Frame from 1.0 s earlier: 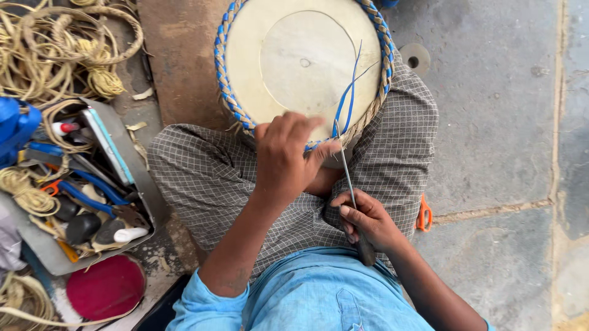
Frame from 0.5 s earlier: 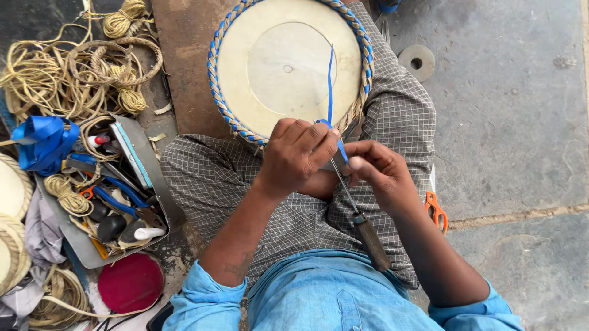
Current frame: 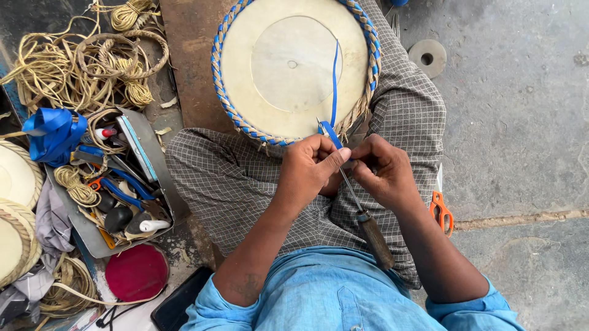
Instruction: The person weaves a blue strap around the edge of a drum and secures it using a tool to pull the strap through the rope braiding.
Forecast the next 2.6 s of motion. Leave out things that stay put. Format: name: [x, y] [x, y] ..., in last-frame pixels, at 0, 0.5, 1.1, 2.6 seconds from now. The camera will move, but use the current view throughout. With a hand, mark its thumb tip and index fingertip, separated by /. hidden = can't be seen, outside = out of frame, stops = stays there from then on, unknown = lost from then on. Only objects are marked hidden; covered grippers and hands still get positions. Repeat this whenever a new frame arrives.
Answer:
blue strap: [331, 134] [309, 116] [311, 116] [312, 124]
wooden-handled metal awl: [360, 211] [354, 203] [350, 203] hidden
left hand: [347, 150]/[338, 159] [317, 117]/[305, 126] [314, 121]/[304, 127] [320, 136]/[309, 138]
right hand: [349, 163]/[355, 159] [345, 218]/[338, 198] [351, 213]/[334, 204] [449, 170]/[456, 163]

